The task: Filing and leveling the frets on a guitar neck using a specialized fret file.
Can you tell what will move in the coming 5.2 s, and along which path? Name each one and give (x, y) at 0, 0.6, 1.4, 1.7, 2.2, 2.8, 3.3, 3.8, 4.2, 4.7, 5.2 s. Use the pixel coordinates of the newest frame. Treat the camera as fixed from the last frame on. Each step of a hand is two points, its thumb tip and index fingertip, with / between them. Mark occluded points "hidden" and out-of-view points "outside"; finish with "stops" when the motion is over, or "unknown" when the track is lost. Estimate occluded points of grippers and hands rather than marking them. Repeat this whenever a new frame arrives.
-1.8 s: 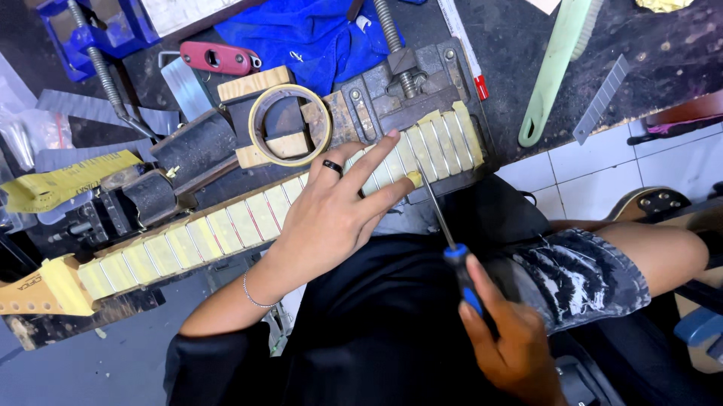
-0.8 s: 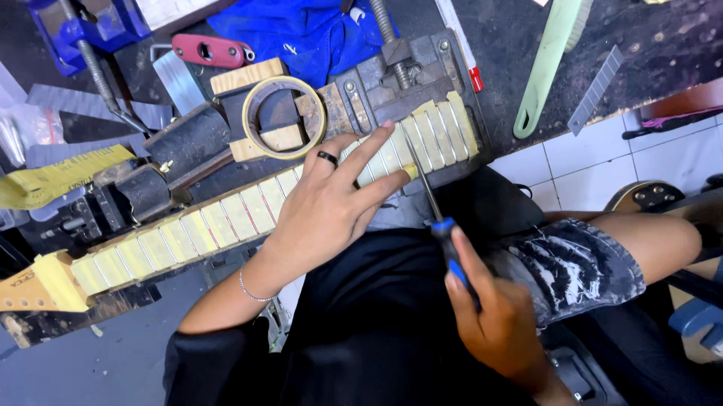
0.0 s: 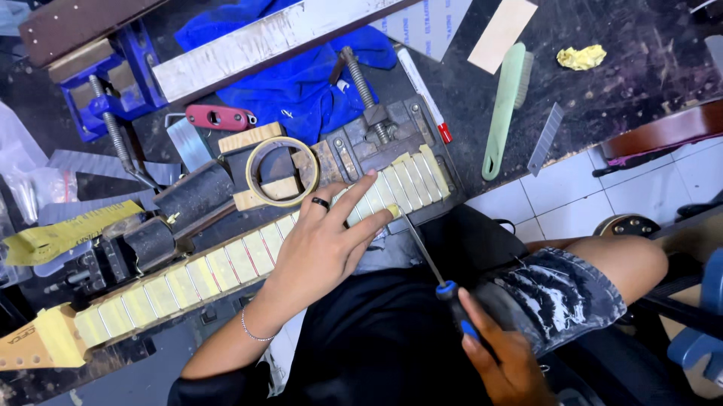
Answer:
fret file with blue and black handle: (446, 289) (432, 266) (429, 270) (437, 280) (430, 291) (429, 276) (435, 283) (421, 256) (429, 245) (429, 267) (435, 247)
left hand: (372, 227)/(387, 214) (378, 231)/(381, 209) (378, 233)/(381, 209) (378, 236)/(365, 213) (380, 233)/(380, 221) (380, 229)/(385, 217) stops
right hand: (468, 341)/(461, 294) (452, 315)/(447, 265) (443, 321)/(444, 271) (445, 335)/(452, 296) (438, 339)/(436, 305) (438, 328)/(441, 289) (447, 332)/(447, 296) (430, 304)/(432, 265) (443, 298)/(444, 255) (440, 316)/(442, 277) (456, 298)/(450, 251)

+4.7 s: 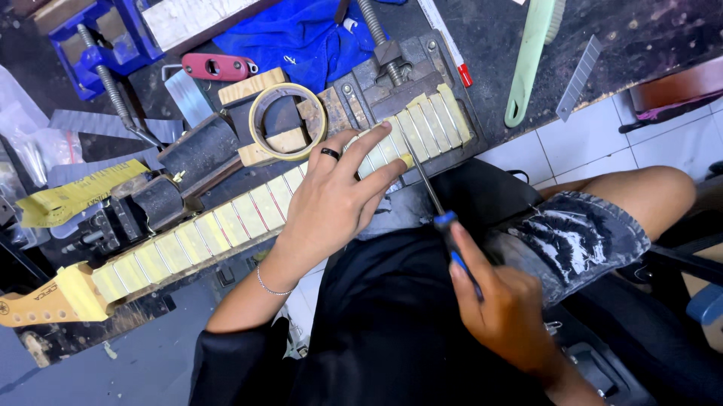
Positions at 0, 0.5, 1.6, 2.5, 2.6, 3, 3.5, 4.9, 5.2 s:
fret file with blue and black handle: (445, 219) (451, 196) (443, 204) (447, 208) (455, 216) (452, 218) (457, 223) (431, 183) (446, 209)
left hand: (388, 175)/(399, 165) (387, 172)/(400, 159) (383, 175)/(403, 162) (386, 172)/(405, 162) (378, 174)/(404, 164) (377, 176)/(404, 165) (380, 176)/(403, 166) (389, 171)/(396, 145) (393, 170)/(393, 141)
right hand: (456, 268)/(459, 229) (474, 249)/(467, 201) (463, 254)/(459, 212) (467, 257)/(462, 214) (482, 263)/(466, 219) (476, 266)/(465, 223) (485, 271)/(472, 226) (454, 232)/(446, 187) (468, 258)/(461, 212)

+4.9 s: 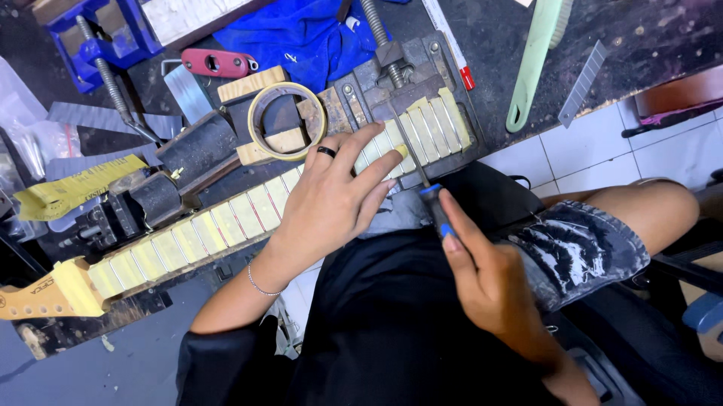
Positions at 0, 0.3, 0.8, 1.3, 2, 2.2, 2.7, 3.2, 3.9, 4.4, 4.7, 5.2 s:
fret file with blue and black handle: (430, 192) (444, 219) (429, 191) (428, 174) (425, 195) (436, 216) (425, 193) (454, 228) (432, 197) (456, 244) (439, 196) (447, 210)
left hand: (388, 179)/(396, 154) (392, 178)/(393, 149) (393, 178)/(395, 146) (392, 178)/(391, 145) (393, 182)/(392, 149) (393, 181)/(393, 147) (390, 182)/(390, 149) (385, 177)/(393, 160) (386, 180)/(393, 157) (385, 179)/(396, 172) (392, 185)/(389, 166) (393, 186)/(376, 143)
right hand: (451, 242)/(445, 196) (465, 269)/(459, 222) (442, 243)/(440, 201) (446, 228)/(445, 184) (436, 247)/(434, 209) (446, 266)/(447, 228) (436, 247)/(437, 204) (479, 277)/(471, 232) (453, 249)/(446, 205) (479, 293)/(468, 247) (475, 238)/(452, 195) (483, 250)/(463, 208)

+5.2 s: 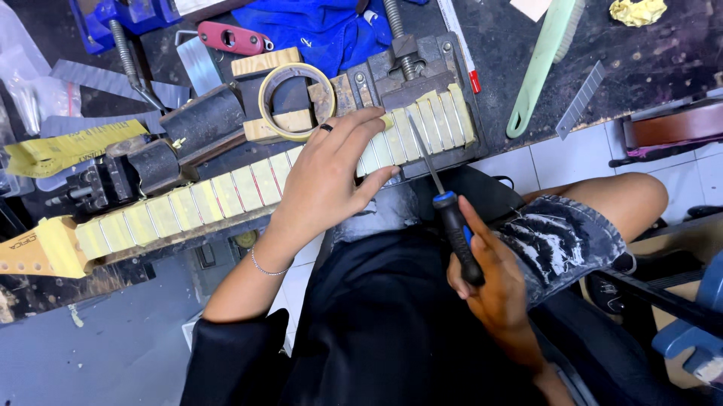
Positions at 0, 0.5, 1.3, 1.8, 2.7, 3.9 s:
fret file with blue and black handle: (444, 200) (442, 222) (452, 229) (446, 220) (417, 176) (434, 228)
left hand: (395, 169)/(384, 124) (396, 168)/(382, 111) (393, 161)/(399, 153) (392, 161)/(385, 131) (382, 157)/(385, 129) (379, 164)/(389, 139)
right hand: (476, 240)/(459, 200) (463, 266)/(457, 221) (480, 272)/(467, 228) (471, 266)/(462, 224) (420, 233)/(429, 183) (441, 287)/(448, 232)

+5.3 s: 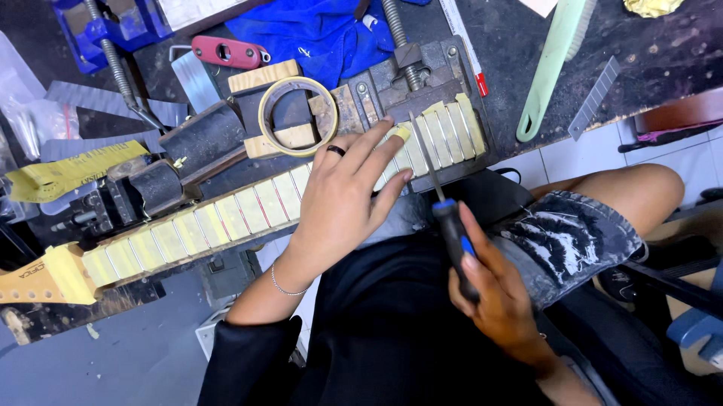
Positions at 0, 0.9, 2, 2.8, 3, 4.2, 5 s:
fret file with blue and black handle: (444, 206) (454, 227) (432, 213) (436, 214) (432, 211) (436, 213) (424, 228)
left hand: (408, 173)/(401, 139) (392, 198)/(385, 162) (379, 190)/(392, 160) (373, 190)/(389, 153) (371, 188)/(389, 154) (371, 192)/(390, 159) (370, 194)/(386, 162)
right hand: (466, 258)/(457, 207) (473, 282)/(471, 225) (443, 270)/(447, 219) (451, 274)/(452, 219) (442, 271)/(446, 223) (456, 266)/(450, 214) (426, 282)/(425, 241)

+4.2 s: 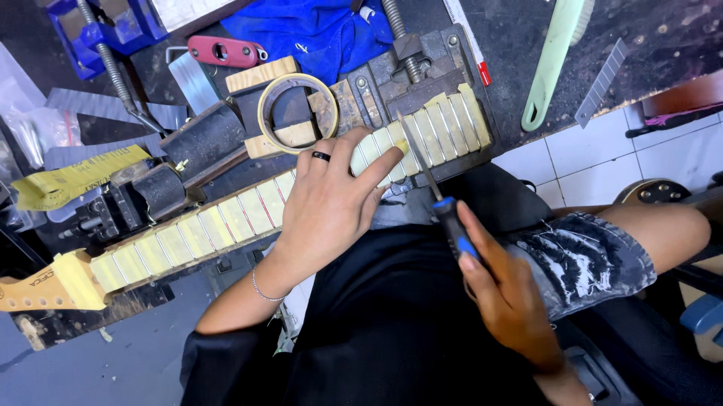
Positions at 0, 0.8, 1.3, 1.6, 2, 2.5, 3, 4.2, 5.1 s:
fret file with blue and black handle: (444, 205) (432, 220) (428, 206) (433, 216) (437, 226) (428, 208) (447, 255) (436, 231) (444, 237)
left hand: (377, 185)/(395, 151) (376, 187)/(391, 154) (373, 188)/(389, 151) (374, 190)/(390, 153) (375, 190)/(391, 152) (377, 183)/(392, 159) (377, 187)/(393, 166) (378, 181)/(392, 163) (357, 187)/(398, 175)
right hand: (466, 258)/(458, 206) (436, 276)/(434, 234) (436, 261)/(437, 217) (442, 270)/(443, 225) (444, 285)/(446, 238) (434, 259)/(426, 221) (453, 304)/(450, 266) (445, 286)/(448, 241) (451, 290)/(449, 250)

